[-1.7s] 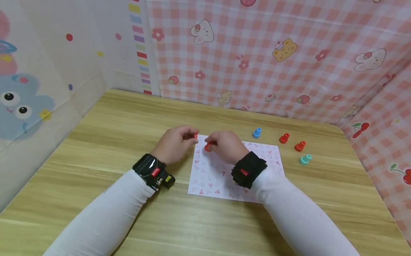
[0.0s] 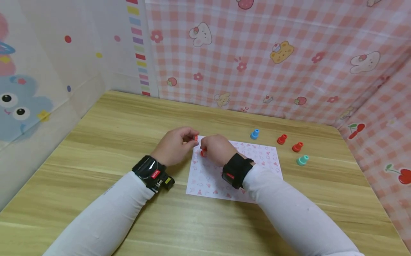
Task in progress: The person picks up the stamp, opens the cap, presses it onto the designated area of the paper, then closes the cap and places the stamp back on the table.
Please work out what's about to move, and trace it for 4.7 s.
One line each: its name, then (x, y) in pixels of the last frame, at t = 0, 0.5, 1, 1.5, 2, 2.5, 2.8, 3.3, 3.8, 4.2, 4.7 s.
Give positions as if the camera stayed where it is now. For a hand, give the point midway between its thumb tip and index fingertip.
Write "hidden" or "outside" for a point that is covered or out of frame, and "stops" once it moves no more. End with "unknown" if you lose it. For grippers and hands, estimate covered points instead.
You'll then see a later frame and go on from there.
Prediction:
red stamp: (203, 153) (202, 153) (202, 153) (205, 152) (213, 140) (212, 142) (211, 143) (211, 145) (217, 142) (252, 125) (267, 128)
red stamp cap: (196, 138) (196, 138) (195, 138) (196, 138) (199, 140) (204, 142) (205, 143) (206, 145) (213, 142) (248, 126) (265, 130)
left hand: (198, 138) (198, 138) (199, 138) (198, 138) (202, 140) (205, 144) (206, 144) (207, 147) (207, 144) (202, 142) (199, 141)
right hand: (202, 150) (202, 151) (202, 151) (204, 148) (213, 140) (211, 142) (210, 143) (210, 145) (216, 141) (248, 123) (264, 126)

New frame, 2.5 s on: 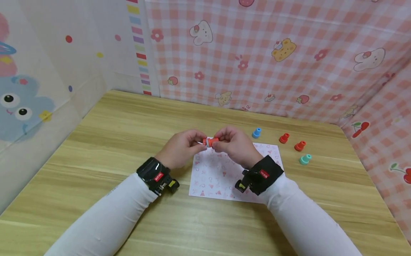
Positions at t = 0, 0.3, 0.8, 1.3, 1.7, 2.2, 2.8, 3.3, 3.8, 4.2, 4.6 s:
red stamp: (213, 142) (212, 142) (212, 144) (218, 141) (253, 124) (268, 127) (268, 135) hidden hidden hidden (271, 135)
red stamp cap: (205, 142) (206, 142) (207, 144) (214, 141) (250, 125) (267, 129) hidden hidden hidden hidden hidden
blue stamp: (256, 132) (256, 132) (256, 132) (256, 132) (256, 132) (256, 132) (256, 132) (256, 132) (256, 133) (253, 134) (236, 134)
right hand: (212, 142) (211, 142) (211, 144) (218, 140) (250, 122) (266, 125) (265, 131) (260, 125) (251, 131) (249, 130) (234, 130)

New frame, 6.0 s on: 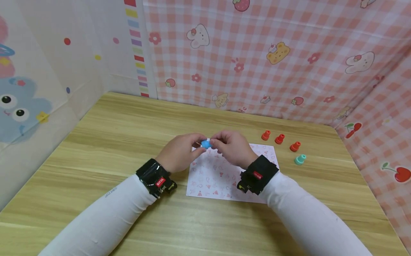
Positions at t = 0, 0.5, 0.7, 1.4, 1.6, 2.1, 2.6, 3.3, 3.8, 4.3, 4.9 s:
blue stamp: (207, 144) (209, 143) (209, 144) (208, 145) (208, 146) (208, 145) (208, 147) (215, 138) (210, 141) (205, 150) (204, 156)
blue stamp cap: (204, 144) (204, 143) (204, 144) (203, 145) (203, 146) (203, 145) (203, 147) (197, 139) (194, 135) stops
left hand: (206, 144) (208, 143) (207, 144) (205, 146) (205, 146) (206, 146) (206, 148) (200, 139) (196, 136) stops
right hand: (209, 141) (207, 145) (207, 146) (207, 146) (207, 147) (207, 147) (206, 148) (213, 138) (209, 140) (204, 147) (202, 153)

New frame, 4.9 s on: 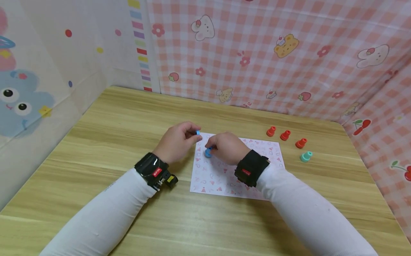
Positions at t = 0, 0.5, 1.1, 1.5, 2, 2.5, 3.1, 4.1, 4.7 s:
blue stamp: (208, 152) (208, 153) (207, 154) (207, 154) (207, 154) (207, 154) (206, 154) (207, 154) (213, 137)
right hand: (206, 149) (205, 151) (205, 151) (204, 151) (205, 151) (205, 152) (205, 151) (204, 151) (212, 137)

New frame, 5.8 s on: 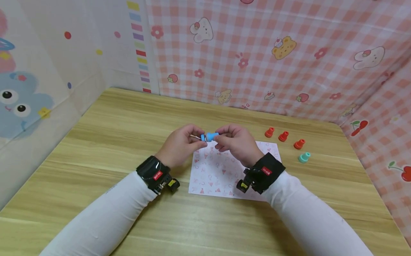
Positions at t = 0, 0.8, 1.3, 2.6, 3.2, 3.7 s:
blue stamp: (212, 137) (210, 139) (210, 140) (218, 139) (265, 126) (283, 135)
blue stamp cap: (203, 137) (204, 139) (205, 140) (213, 140) (261, 128) (282, 138)
left hand: (205, 139) (206, 140) (207, 141) (211, 144) (200, 141) (192, 140)
right hand: (213, 135) (211, 139) (212, 140) (219, 138) (261, 124) (279, 131)

